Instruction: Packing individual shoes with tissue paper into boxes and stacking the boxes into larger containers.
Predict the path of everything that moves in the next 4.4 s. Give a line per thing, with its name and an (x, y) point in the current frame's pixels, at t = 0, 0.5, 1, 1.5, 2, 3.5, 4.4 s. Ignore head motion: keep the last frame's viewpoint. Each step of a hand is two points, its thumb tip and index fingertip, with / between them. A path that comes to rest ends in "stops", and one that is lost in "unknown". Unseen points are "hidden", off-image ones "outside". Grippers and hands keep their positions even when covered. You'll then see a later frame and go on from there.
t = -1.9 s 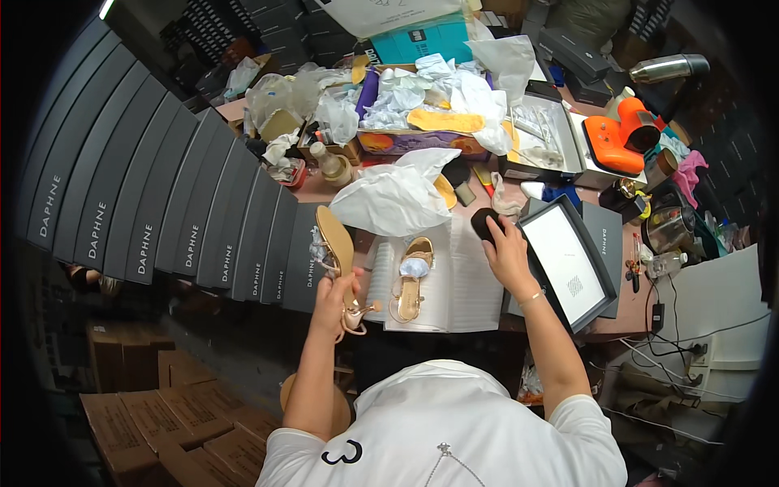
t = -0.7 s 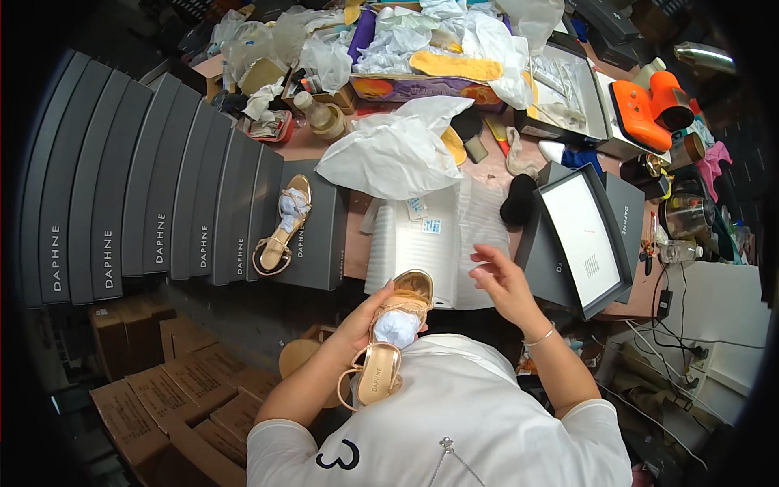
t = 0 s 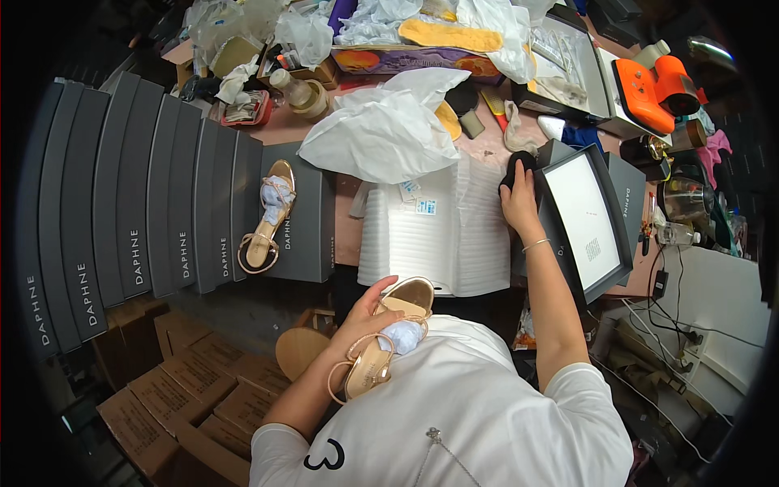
gold strappy sandal: (385, 341) (378, 339) (422, 244) (409, 228) (482, 273) (464, 299) hidden
white tissue shoe bag: (375, 134) (375, 134) (375, 134) (374, 130) (398, 198) (387, 214) (446, 244)
left hand: (401, 313)/(399, 282) (394, 308)/(399, 290) (391, 219)/(376, 196) (360, 146)/(365, 132) (396, 235)/(395, 203) (416, 291)/(420, 272) (486, 324)/(491, 320)
right hand: (505, 186)/(519, 160) (502, 183)/(512, 155) (412, 269)/(434, 207) (410, 259)/(422, 211) (471, 283)/(477, 230) (457, 238)/(437, 247) (502, 245)/(485, 221)

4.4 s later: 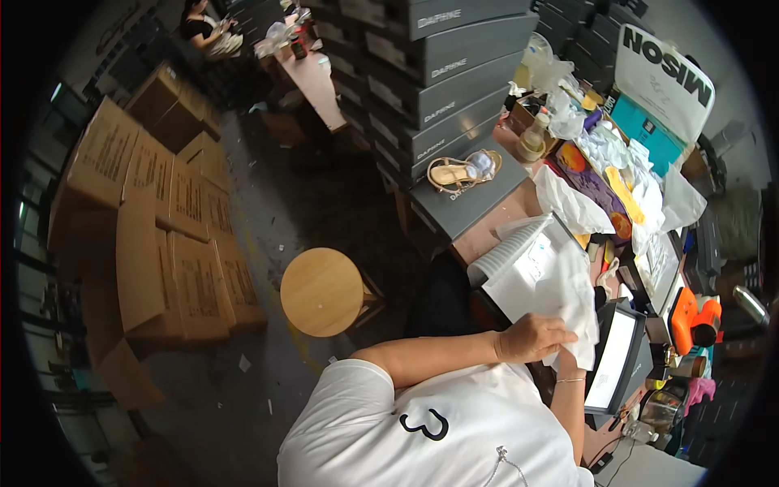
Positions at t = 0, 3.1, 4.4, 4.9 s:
white tissue shoe bag: (562, 286) (530, 270) (542, 229) (542, 229)
gray DAPHNE shoebox lid: (580, 354) (580, 354) (581, 338) (582, 322)
left hand: (560, 347)/(576, 339) (515, 282)/(527, 265) (561, 325)/(556, 307) (548, 317)/(534, 311)
right hand: (581, 317)/(576, 300) (588, 382)/(593, 379) (558, 366)/(552, 368) (565, 361)/(563, 366)

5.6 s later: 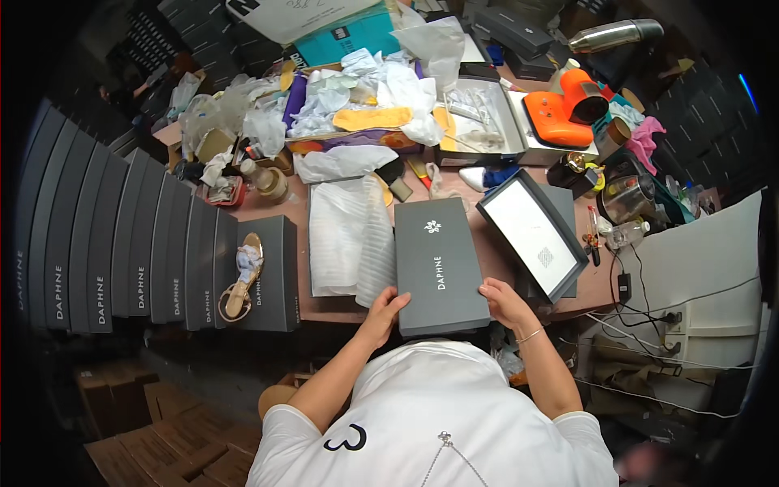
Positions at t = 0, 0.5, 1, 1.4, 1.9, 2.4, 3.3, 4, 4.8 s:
white tissue shoe bag: hidden hidden hidden hidden hidden (433, 268) (433, 268) (438, 254) (407, 241)
shoe wrapped in white tissue: hidden hidden hidden (438, 259) (431, 270) (565, 230) (554, 233) stops
gray shoebox lid with white interior: (532, 234) (554, 204) (525, 199) stops
gray DAPHNE shoebox lid: (438, 265) (516, 228) (500, 223) stops
gray shoebox base: (441, 298) (461, 256) stops
white paper tags: hidden (438, 271) (383, 266) (420, 317) hidden hidden hidden (404, 316) hidden
ribbed white foam sheet: hidden (442, 254) (439, 265) (469, 248) stops
left hand: (407, 293)/(407, 292) (442, 303)/(433, 267) (385, 276)/(389, 265) (418, 324)/(425, 317) (430, 341)/(423, 338) (423, 329)/(426, 325) (429, 322)/(423, 334) (388, 269)/(391, 285) (387, 280)/(376, 222)
right hand: (480, 287)/(479, 291) (550, 267)/(557, 253) (453, 293)/(455, 286) (455, 327)/(446, 322) (445, 257)/(440, 227) (576, 215)/(572, 185) (374, 319)/(364, 314) (447, 281)/(447, 265) (436, 268)/(429, 241)

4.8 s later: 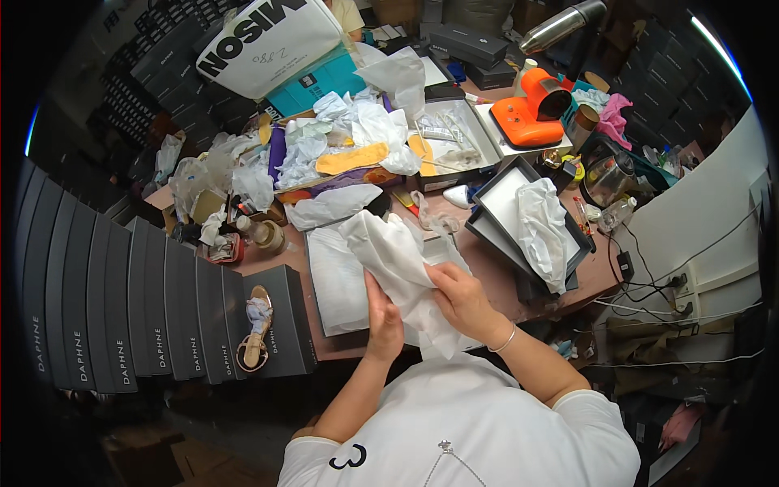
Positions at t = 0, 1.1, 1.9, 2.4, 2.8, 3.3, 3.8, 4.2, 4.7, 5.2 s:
gold strappy sandal: hidden hidden (453, 282) (415, 280) (375, 343) (363, 368) (375, 371) (385, 379) (379, 372) (364, 340)
white tissue shoe bag: (402, 270) (388, 301) (328, 261) (325, 250) stops
left hand: (388, 309)/(370, 257) (332, 274)/(342, 282) (255, 250)/(269, 250) (381, 274)/(391, 258) (366, 309)/(394, 313) (364, 341)/(373, 335) (370, 344)/(380, 338) (375, 357)/(389, 350) (363, 352)/(384, 346) (348, 319)/(366, 314)
right hand: (434, 290)/(422, 267) (464, 300)/(448, 278) (505, 268)/(490, 268) (462, 295)/(445, 294) (392, 322)/(392, 299) (381, 359)/(380, 340) (436, 302)/(436, 292) (427, 316)/(425, 310) (411, 233)/(417, 233) (389, 271)/(389, 267)

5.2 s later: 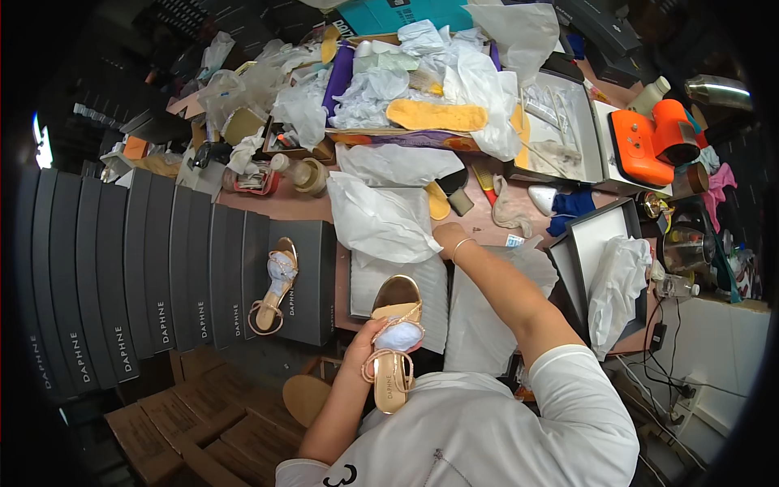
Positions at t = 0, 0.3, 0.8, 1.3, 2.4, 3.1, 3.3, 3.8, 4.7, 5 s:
gold strappy sandal: (393, 343) (388, 354) (392, 361) (377, 359) (384, 342) (408, 420) (414, 417) (416, 400) (416, 413) (416, 415)
black cleaning pad: hidden hidden (422, 171) (357, 197) hidden hidden (460, 372) (492, 325) (460, 376) (454, 372)
ribbed white foam sheet: (426, 282) (430, 261) (422, 249) (457, 269) stops
beige rag: (509, 212) (509, 212) (509, 212) (509, 212) hidden (423, 380) (433, 369) (445, 321) stops
left hand: (382, 318)/(402, 311) (379, 327)/(396, 321) (380, 338)/(399, 331) (359, 344)/(386, 325) (380, 318)/(394, 310) (431, 385)/(438, 370) (433, 392)/(441, 377) (428, 381)/(438, 368) (437, 396)/(446, 381) (438, 397)/(447, 383)
right hand: (439, 249)/(440, 243) (455, 220)/(454, 207) (424, 173)/(426, 170) (374, 210)/(368, 187) (463, 179)/(457, 166) (449, 383)/(439, 377) (474, 394)/(462, 387) (497, 327)/(494, 313) (469, 393)/(463, 389) (465, 389)/(456, 384)

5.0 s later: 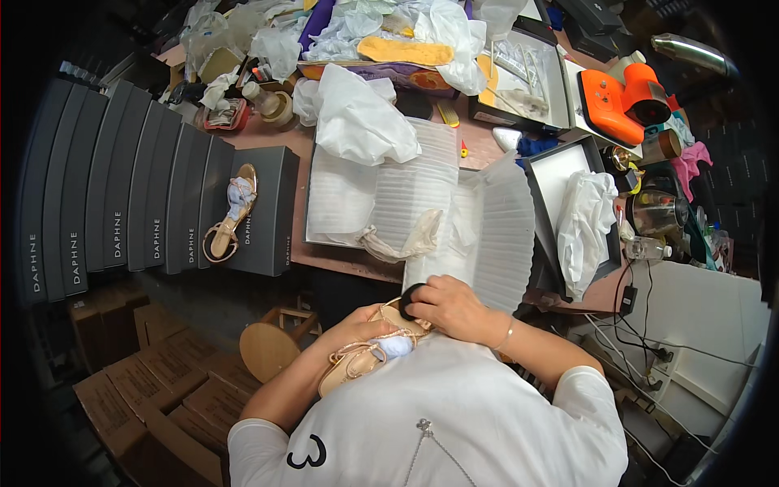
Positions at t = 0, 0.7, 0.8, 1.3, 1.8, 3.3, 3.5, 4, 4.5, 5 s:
gold strappy sandal: (371, 349) (369, 333) (366, 333) (364, 342) (363, 344) (366, 269) (367, 248) (386, 251) (378, 251) (389, 267)
black cleaning pad: (413, 302) (405, 239) (430, 238) (407, 296) (388, 288) (478, 142) stops
left hand: (394, 326)/(405, 315) (379, 311)/(391, 300) (377, 309)/(388, 300) (380, 318)/(391, 307) (376, 314)/(388, 303) (354, 245)/(367, 234) (362, 232)/(370, 214) (375, 230)/(392, 225) (353, 227)/(379, 221) (362, 234)/(389, 227)
right hand: (424, 318)/(415, 312) (416, 250)/(411, 236) (432, 247)/(430, 230) (420, 317)/(403, 307) (403, 304)/(388, 295) (391, 260)/(389, 219) (453, 263)/(467, 227) (415, 274)/(408, 242) (406, 286)/(405, 242) (394, 264)/(396, 219)

